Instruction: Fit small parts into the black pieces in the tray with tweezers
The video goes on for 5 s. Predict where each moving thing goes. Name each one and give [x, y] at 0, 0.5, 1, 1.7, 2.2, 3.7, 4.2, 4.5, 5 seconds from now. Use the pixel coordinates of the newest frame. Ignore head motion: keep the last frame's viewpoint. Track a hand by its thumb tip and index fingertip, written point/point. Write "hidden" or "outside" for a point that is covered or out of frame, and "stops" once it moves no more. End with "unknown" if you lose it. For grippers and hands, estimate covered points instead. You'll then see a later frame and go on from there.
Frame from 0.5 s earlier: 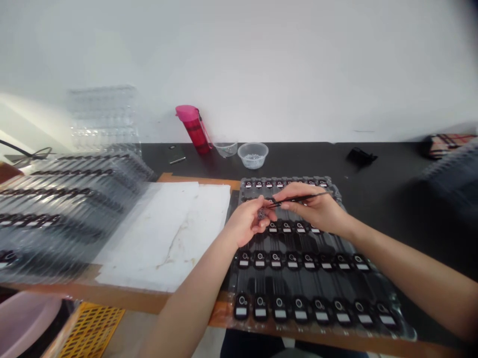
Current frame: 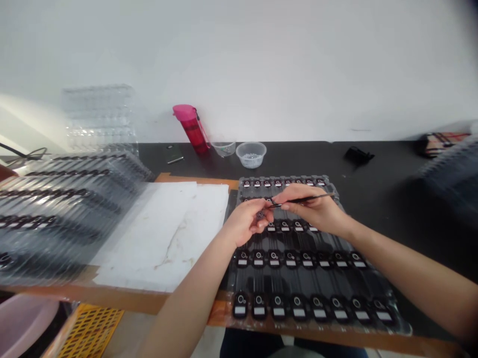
black tweezers: [302, 199] [309, 196] [313, 194] [322, 177] stops
right hand: [283, 205]/[276, 203] [286, 202]/[281, 198] [292, 197]/[286, 194] [311, 178]/[305, 178] stops

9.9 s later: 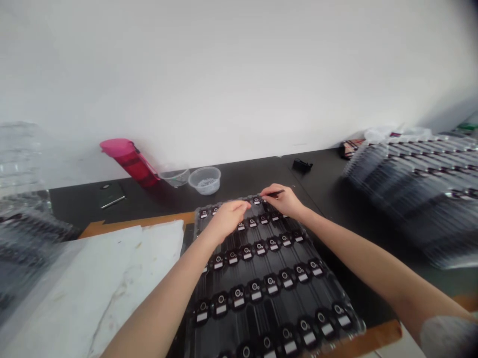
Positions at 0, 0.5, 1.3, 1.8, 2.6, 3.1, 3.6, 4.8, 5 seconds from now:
black tweezers: [276, 193] [280, 190] [311, 191] [311, 189] [311, 192] [216, 237] [213, 231] [211, 239] [211, 236]
left hand: [248, 205]/[252, 209] [254, 202]/[259, 199] [253, 204]/[257, 200] [253, 202]/[255, 199] [190, 226]/[196, 224] [176, 228]/[188, 225] stops
right hand: [265, 196]/[261, 196] [269, 193]/[266, 192] [300, 188]/[298, 188] [302, 187]/[300, 187] [296, 190]/[296, 188] [202, 248]/[194, 246] [199, 240]/[190, 238] [194, 250]/[187, 250] [194, 246]/[189, 243]

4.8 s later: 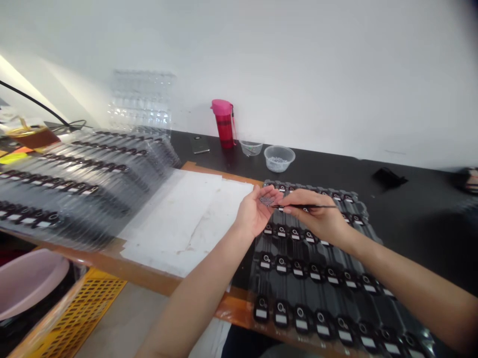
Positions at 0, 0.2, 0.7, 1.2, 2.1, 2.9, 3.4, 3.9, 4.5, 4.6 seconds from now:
black tweezers: [306, 206] [310, 203] [357, 188] [345, 189] [340, 190] [341, 191] [341, 191] [353, 190] [357, 187] [351, 188]
handful of small clear parts: [267, 201] [266, 199] hidden hidden hidden hidden hidden hidden [295, 192] [294, 193]
left hand: [260, 186]/[271, 188] [261, 185]/[272, 188] [272, 189]/[275, 193] [311, 192]/[307, 192] [313, 188]/[309, 186] [315, 189]/[308, 186] [314, 189]/[308, 186] [316, 189]/[309, 186] [301, 176]/[308, 190] [299, 176]/[307, 190]
right hand: [286, 209]/[281, 206] [291, 205]/[285, 201] [340, 182]/[336, 181] [333, 186]/[329, 185] [329, 187]/[325, 186] [329, 188]/[325, 188] [330, 189]/[326, 187] [340, 187]/[337, 186] [342, 185]/[335, 184] [336, 187]/[330, 184]

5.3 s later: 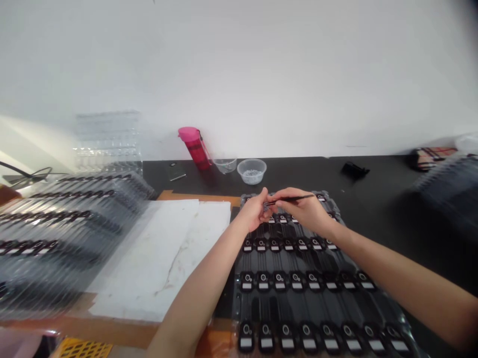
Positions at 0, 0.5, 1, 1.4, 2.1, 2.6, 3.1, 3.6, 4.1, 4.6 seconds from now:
black tweezers: [291, 199] [290, 199] [290, 199] [292, 198] [292, 199] [293, 198] [292, 199] [294, 199] [310, 193] [298, 192]
left hand: [267, 188]/[276, 202] [267, 188]/[276, 201] [267, 188]/[275, 202] [267, 188]/[276, 200] [266, 188]/[279, 199] [266, 187]/[277, 200] [264, 187]/[276, 199] [264, 186]/[276, 199] [274, 189]/[274, 195] [281, 192]/[277, 192]
right hand: [278, 202]/[272, 199] [278, 202]/[272, 199] [278, 203]/[273, 199] [278, 200]/[273, 198] [278, 201]/[273, 198] [279, 199]/[277, 197] [278, 201]/[274, 199] [279, 200]/[273, 199] [298, 194]/[295, 193] [288, 194]/[284, 193]

